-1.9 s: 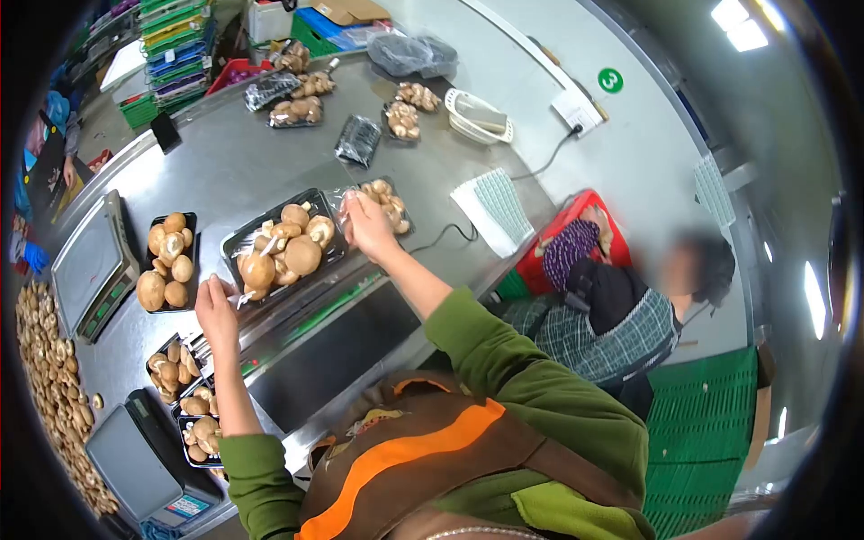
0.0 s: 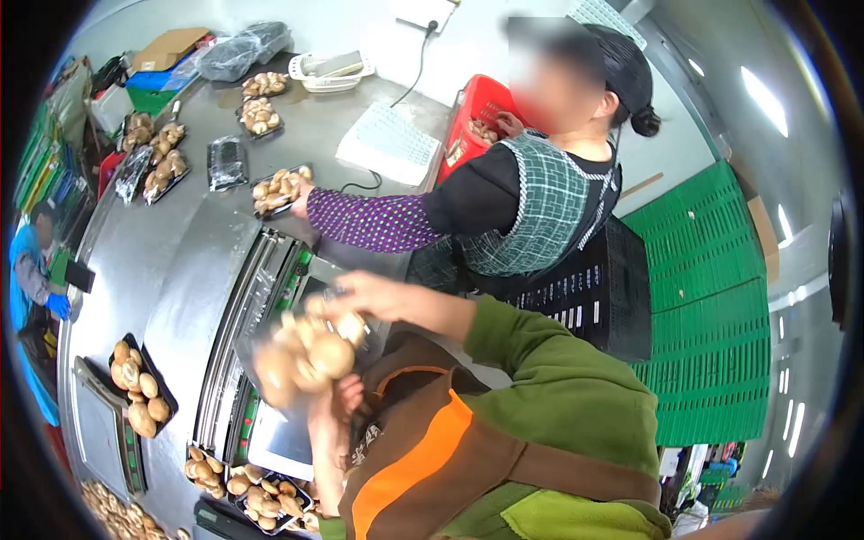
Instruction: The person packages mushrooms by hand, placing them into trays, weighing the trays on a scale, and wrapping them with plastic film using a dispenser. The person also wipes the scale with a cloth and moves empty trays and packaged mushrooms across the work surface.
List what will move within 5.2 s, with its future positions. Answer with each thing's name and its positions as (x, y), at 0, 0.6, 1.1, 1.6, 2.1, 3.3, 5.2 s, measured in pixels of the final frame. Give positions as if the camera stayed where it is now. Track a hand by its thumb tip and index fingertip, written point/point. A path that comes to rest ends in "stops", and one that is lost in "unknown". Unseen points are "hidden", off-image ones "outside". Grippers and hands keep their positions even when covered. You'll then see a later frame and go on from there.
black tray of mushrooms: (304, 351) (275, 166) stops
black tray of mushrooms: (139, 386) (139, 386) (187, 304) (188, 297) (187, 309) (203, 344) (359, 377)
clear plastic wrap film: (257, 300) (257, 300) (257, 300) (257, 300) (257, 300) (197, 340) (249, 348)
left hand: (330, 383)/(327, 370) (133, 381)/(110, 401) (184, 324)/(154, 294) (211, 322)/(157, 298) (193, 352)/(146, 348) (157, 382)/(159, 370) (309, 390)/(317, 385)
right hand: (329, 309)/(317, 301) (205, 217)/(200, 222) (245, 223)/(243, 225) (181, 278)/(184, 247) (205, 237)/(208, 234) (168, 274)/(174, 287) (391, 388)/(379, 379)

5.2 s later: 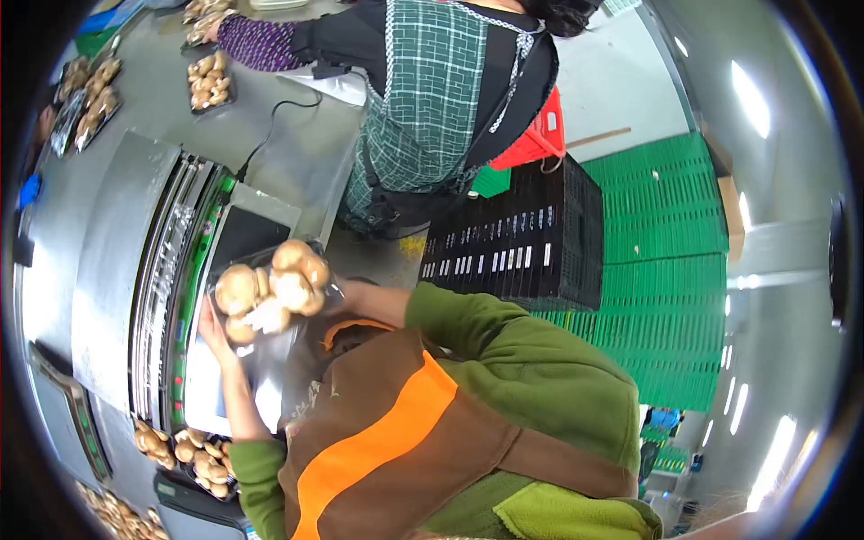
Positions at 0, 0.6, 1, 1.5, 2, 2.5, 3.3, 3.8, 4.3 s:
black tray of mushrooms: (270, 290) (323, 333) (254, 77) (213, 52) stops
black tray of mushrooms: (209, 463) (209, 463) (209, 463) (192, 449) (182, 456) (74, 307) (88, 252) stops
clear plastic wrap film: (165, 277) (165, 277) (165, 277) (165, 277) (165, 277) (165, 277) (159, 275) (71, 261) (101, 254)
left hand: (208, 302)/(218, 297) (282, 338)/(302, 331) (200, 339)/(205, 326) (163, 473)/(164, 476) (162, 471)/(161, 480) (63, 343)/(65, 347) (120, 336)/(127, 357) unknown
right hand: (294, 295)/(281, 285) (344, 285)/(306, 279) (237, 116)/(213, 138) (204, 442)/(219, 438) (197, 457)/(210, 445) (79, 295)/(86, 277) (147, 205)/(160, 192) (61, 123)/(54, 147) (70, 191)/(82, 200)

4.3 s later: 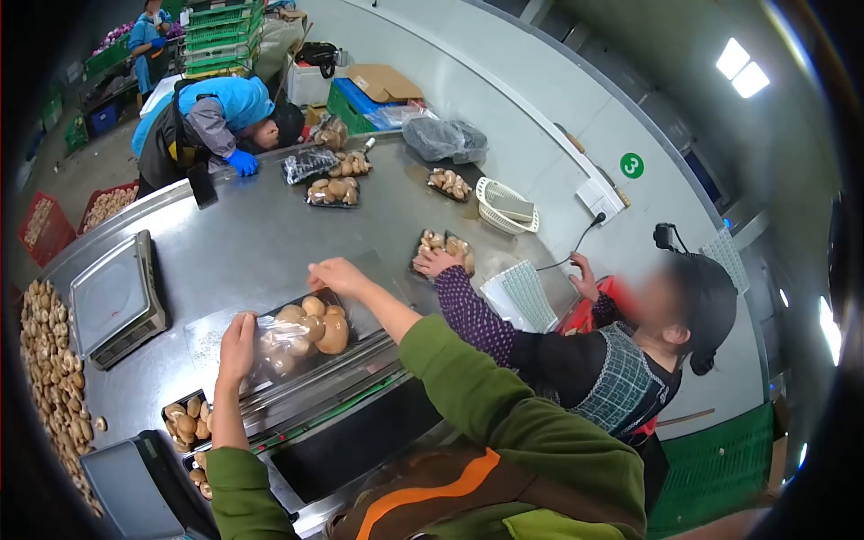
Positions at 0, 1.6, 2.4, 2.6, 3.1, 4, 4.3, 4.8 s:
black tray of mushrooms: (300, 333) (397, 437) (390, 496) (358, 405) (444, 228) (457, 251) stops
black tray of mushrooms: (188, 420) (188, 420) (188, 420) (188, 420) (188, 420) (179, 457) (171, 461) (126, 422)
clear plastic wrap film: (286, 324) (357, 386) stops
left hand: (249, 319)/(258, 319) (361, 422)/(357, 426) (378, 483)/(400, 481) (363, 458)/(378, 455) (252, 456)/(260, 451) (153, 451)/(153, 452) (146, 454)/(146, 453) (97, 424)/(99, 414)
right hand: (310, 265)/(311, 279) (441, 425)/(437, 430) (453, 481)/(427, 457) (412, 381)/(398, 382) (439, 229)/(428, 232) (174, 455)/(188, 434) (171, 451)/(192, 439) (138, 439)/(144, 388)

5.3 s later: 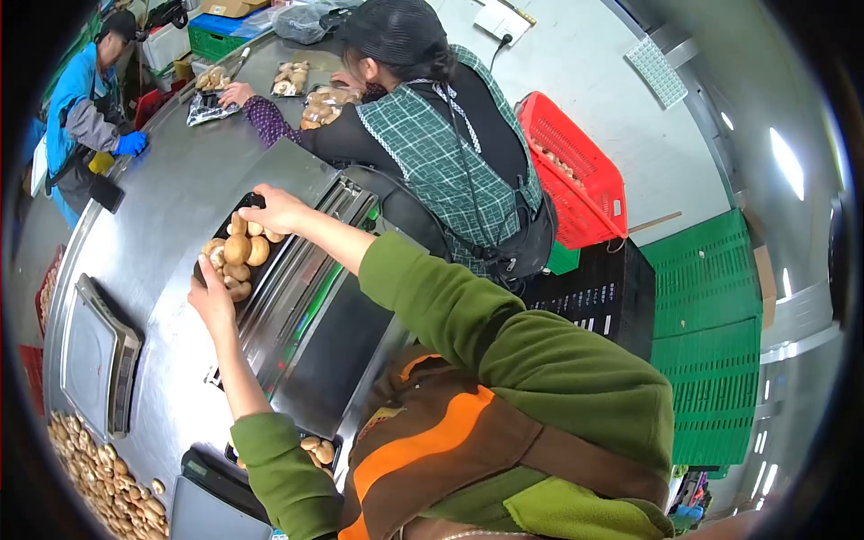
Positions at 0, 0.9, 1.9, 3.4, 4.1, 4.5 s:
black tray of mushrooms: (243, 250) (239, 250) (234, 259) (372, 250) (356, 236) (300, 138)
black tray of mushrooms: (252, 426) (252, 426) (252, 426) (252, 426) (252, 426) (240, 394)
clear plastic wrap film: (297, 290) (283, 300) (241, 259) (269, 256) stops
left hand: (200, 256)/(205, 269) (221, 351)/(228, 366) (210, 289)/(202, 287) (311, 285)/(317, 285) (360, 272)/(368, 275) (231, 402)/(227, 400)
right hand: (240, 214)/(257, 192) (312, 217)/(328, 222) (259, 202)/(271, 214) (383, 266)/(370, 274) (384, 223)/(374, 228) (297, 234)/(281, 258)

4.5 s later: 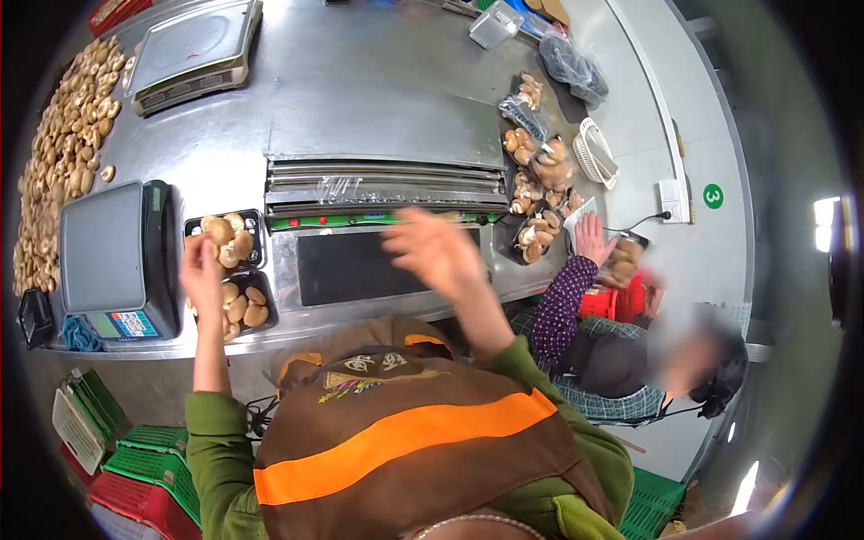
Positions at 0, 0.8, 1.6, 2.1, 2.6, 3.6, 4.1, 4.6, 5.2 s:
black tray of mushrooms: (225, 239) (206, 245) (412, 111) (419, 131) (419, 131) (419, 129) (417, 136) (411, 248) (428, 292)
clear plastic wrap film: (378, 186) (378, 186) (378, 186) (398, 190) (392, 188) (400, 130) (403, 143) (393, 248) (384, 185)
left hand: (209, 242)/(209, 236) (198, 267)/(165, 228) (413, 126)/(381, 86) (346, 174)/(319, 179) (359, 174)/(341, 188) (406, 139)/(394, 91) (365, 111)/(363, 137) (365, 217)/(351, 237) (407, 248)/(401, 244)
right hand: (445, 222)/(405, 217) (213, 239)/(244, 202) (442, 105)/(471, 101) (491, 191)/(497, 195) (469, 178)/(468, 186) (466, 88)/(452, 104) (490, 132)/(475, 146) (490, 249)/(477, 260) (473, 290)/(460, 290)

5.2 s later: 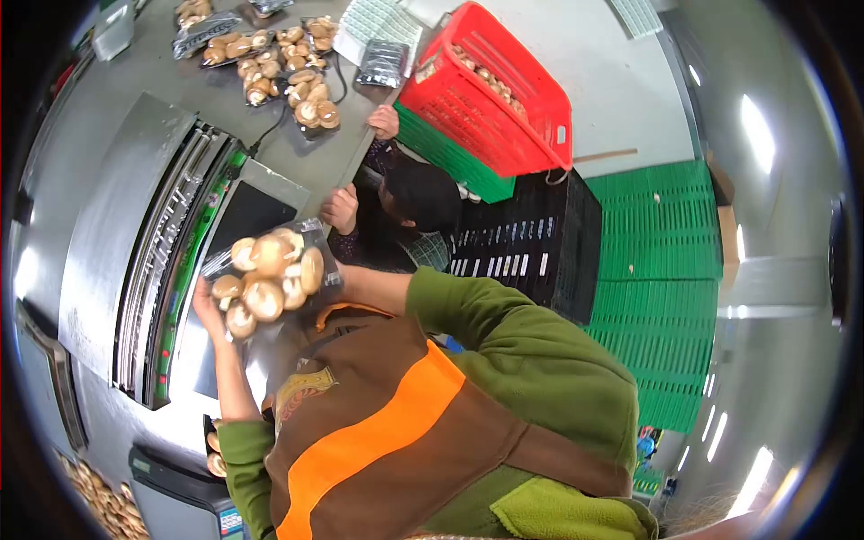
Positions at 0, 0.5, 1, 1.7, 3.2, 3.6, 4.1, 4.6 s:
black tray of mushrooms: (270, 279) (294, 359) (266, 77) hidden hidden hidden hidden hidden
black tray of mushrooms: (216, 448) (216, 448) (216, 448) (229, 457) (97, 245) (109, 242) stops
clear plastic wrap film: (169, 250) (169, 250) (169, 250) (169, 250) (169, 250) (168, 279) (170, 258) (105, 214)
left hand: (216, 280)/(212, 282) (287, 338)/(307, 323) (246, 380)/(238, 368) (223, 467)/(212, 473) (68, 284)/(66, 284) (100, 367)/(101, 375) (117, 352)/(127, 367) (35, 286)/(45, 270)
right hand: (281, 245)/(268, 266) (332, 283)/(290, 261) (320, 99)/(289, 115) (236, 454)/(204, 433) (90, 213)/(100, 164) (168, 161)/(175, 153) (161, 188)/(174, 194) (71, 139)/(67, 157)

